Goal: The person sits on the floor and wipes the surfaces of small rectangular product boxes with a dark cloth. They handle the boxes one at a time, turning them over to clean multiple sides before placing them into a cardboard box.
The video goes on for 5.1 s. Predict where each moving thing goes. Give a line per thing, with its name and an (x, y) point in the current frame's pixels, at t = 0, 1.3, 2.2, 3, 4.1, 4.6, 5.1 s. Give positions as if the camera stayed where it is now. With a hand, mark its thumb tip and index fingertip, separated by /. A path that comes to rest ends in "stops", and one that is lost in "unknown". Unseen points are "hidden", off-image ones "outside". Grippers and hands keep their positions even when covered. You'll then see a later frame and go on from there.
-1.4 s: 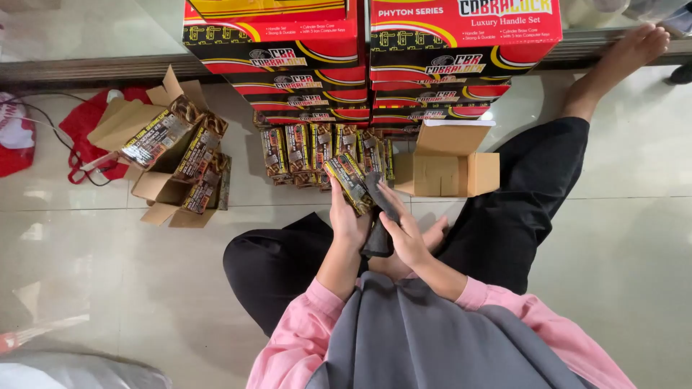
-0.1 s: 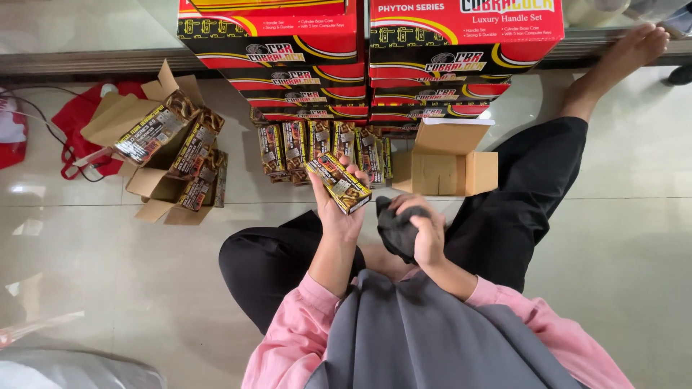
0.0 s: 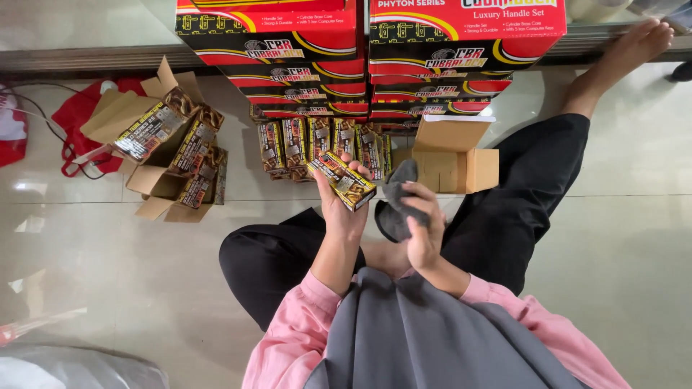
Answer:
dark gray cloth: (397, 202) (379, 204) (403, 235) (452, 207) (432, 204) (430, 195) (431, 195)
small brown and yellow product box: (344, 180) (362, 196) (366, 193) (438, 170) (421, 161) stops
left hand: (317, 172)/(335, 154) (361, 178)/(356, 151) (364, 178)/(363, 167) (440, 179)/(423, 171) (416, 181)/(415, 170) (418, 196)/(424, 165) (414, 191)/(415, 159)
right hand: (413, 216)/(403, 202) (378, 194)/(367, 163) (417, 208)/(410, 198) (438, 191)/(444, 182) (423, 187)/(423, 175) (418, 195)/(421, 170) (423, 182)/(429, 173)

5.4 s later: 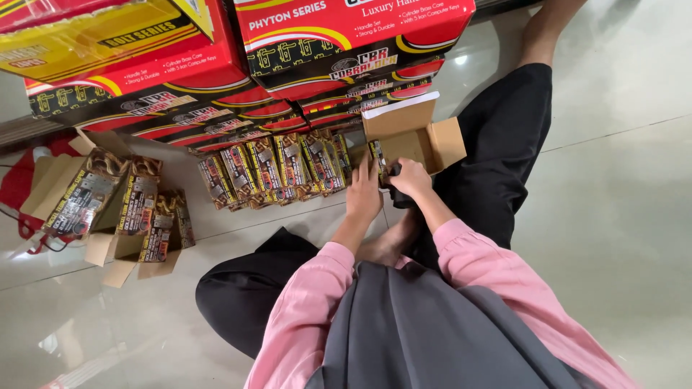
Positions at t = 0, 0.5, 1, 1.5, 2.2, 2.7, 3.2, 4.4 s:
dark gray cloth: (399, 191) (406, 190) (404, 191) (405, 192) (361, 212) (351, 226) (352, 229) (360, 207)
small brown and yellow product box: (377, 161) (384, 161) (379, 158) (379, 157) (365, 171) stops
small brown and yellow product box: (291, 161) (291, 161) (291, 161) (291, 161) (291, 161) (289, 156) (293, 160) (307, 202)
left hand: (369, 191)/(376, 160) (390, 183)/(377, 149) (396, 196)/(388, 160) (383, 182)/(386, 151) (305, 189)/(280, 168) (296, 173)/(269, 154) (313, 177)/(287, 159) (285, 203)/(299, 184)
right hand: (392, 179)/(394, 168) (398, 175)/(397, 163) (392, 182)/(392, 166) (388, 181)/(395, 179) (370, 203)/(369, 198) (350, 209)/(350, 213) (356, 209)/(352, 215) (369, 195)/(364, 185)

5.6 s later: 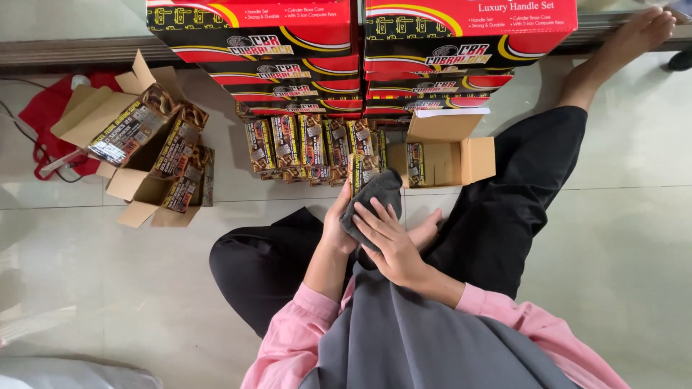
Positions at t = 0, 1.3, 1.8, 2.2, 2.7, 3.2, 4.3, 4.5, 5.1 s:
dark gray cloth: (373, 204) (388, 204) (385, 194) (381, 196) (382, 219) (379, 219) (406, 208) (400, 206) (382, 230)
small brown and yellow product box: (363, 177) (366, 204) (356, 200) (358, 194) (356, 186) (349, 185) (368, 213) (369, 215) (360, 194)
left hand: (352, 187)/(363, 172) (353, 200)/(359, 190) (342, 195)/(337, 190) (343, 191)/(344, 183) (353, 173)/(352, 166) (340, 179)/(341, 167) (364, 210)/(360, 179) (362, 207)/(363, 179) (350, 190)/(340, 168)
right hand: (359, 243)/(351, 219) (390, 176)/(375, 167) (388, 179)/(377, 163) (380, 189)/(375, 161) (386, 216)/(382, 190) (383, 207)/(376, 181) (392, 187)/(385, 180) (388, 182)/(381, 175) (382, 235)/(378, 210)

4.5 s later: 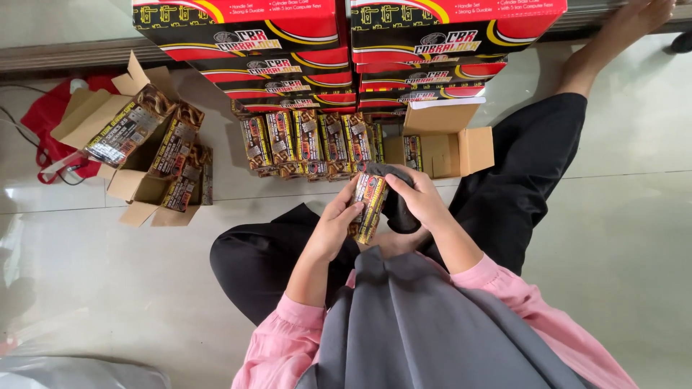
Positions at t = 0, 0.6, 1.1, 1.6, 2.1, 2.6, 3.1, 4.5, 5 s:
dark gray cloth: (398, 198) (380, 222) (384, 182) (380, 206) (374, 227) (392, 212) (394, 211) (402, 198) (402, 205)
small brown and yellow product box: (367, 207) (357, 187) (366, 198) (361, 197) (356, 191) (362, 223) (363, 220) (373, 218) (369, 221)
left hand: (360, 200)/(360, 172) (347, 184)/(337, 161) (355, 192)/(347, 167) (349, 192)/(343, 167) (346, 191)/(338, 165) (360, 219)/(364, 189) (359, 219)/(365, 194) (365, 195)/(377, 198) (374, 198)/(383, 200)
right hand: (385, 174)/(378, 168) (379, 227)/(375, 203) (384, 180)/(377, 157) (378, 212)/(367, 196) (378, 238)/(363, 224) (389, 189)/(371, 180) (391, 189)/(376, 178) (398, 187)/(397, 173) (395, 195)/(396, 184)

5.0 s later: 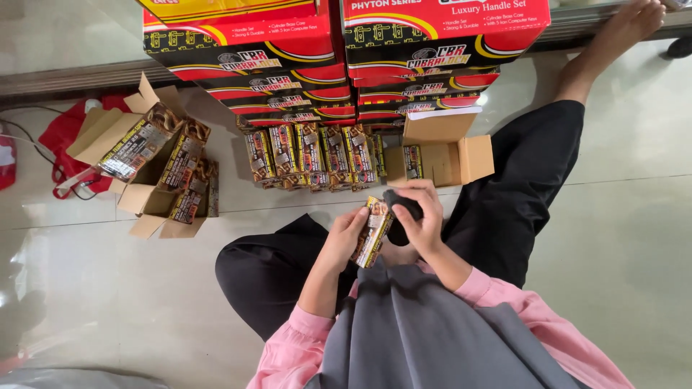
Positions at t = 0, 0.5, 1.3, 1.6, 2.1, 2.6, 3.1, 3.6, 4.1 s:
dark gray cloth: (402, 215) (395, 220) (406, 228) (402, 222) (385, 229) (388, 176) (378, 178) (383, 201) (384, 223)
small brown and yellow product box: (371, 231) (368, 235) (371, 234) (374, 235) (361, 201) (375, 200) (370, 193) (365, 188) (376, 191)
left hand: (376, 209)/(384, 210) (374, 214)/(381, 215) (376, 216)/(384, 218) (380, 218)/(386, 219) (337, 178)/(361, 157) (357, 177)/(382, 176) (349, 172)/(377, 171) (345, 164)/(373, 150) (358, 170)/(382, 156)
right hand: (396, 204)/(396, 194) (382, 197)/(377, 192) (392, 210)/(393, 206) (387, 200)/(387, 197) (371, 220)/(377, 209) (371, 171)/(374, 162) (372, 179)/(372, 173) (372, 198)/(369, 193) (373, 223)/(373, 215)

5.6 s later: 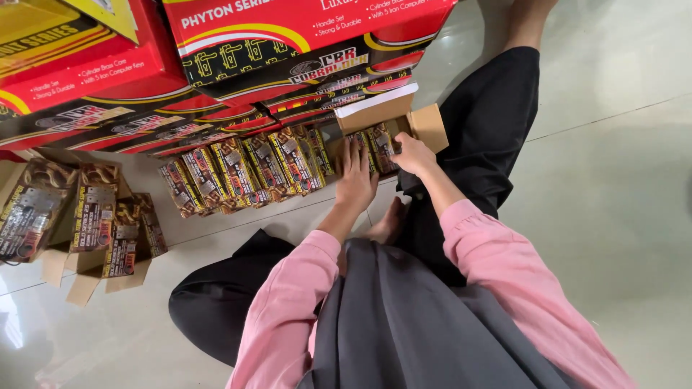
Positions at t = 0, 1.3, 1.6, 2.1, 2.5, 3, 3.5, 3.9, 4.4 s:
dark gray cloth: (410, 182) (401, 173) (388, 197) (321, 237) (315, 233) (313, 238) (324, 234) (354, 241) (360, 224)
small brown and yellow product box: (235, 169) (235, 169) (235, 169) (240, 170) (242, 176) (261, 190) (278, 200) (306, 224) (304, 231)
left hand: (377, 172)/(366, 148) (378, 188)/(375, 166) (279, 212)/(265, 197) (257, 190)/(221, 180) (263, 201)/(223, 184) (294, 207)/(233, 184) (298, 236)/(262, 209) (323, 256)/(298, 223) (308, 263)/(267, 208)
right hand: (390, 156)/(396, 140) (385, 159)/(394, 141) (379, 186)/(391, 181) (323, 211)/(318, 208) (317, 204)/(311, 209) (309, 208)/(304, 213) (326, 203)/(322, 206) (352, 214)/(348, 212) (365, 219)/(362, 188)

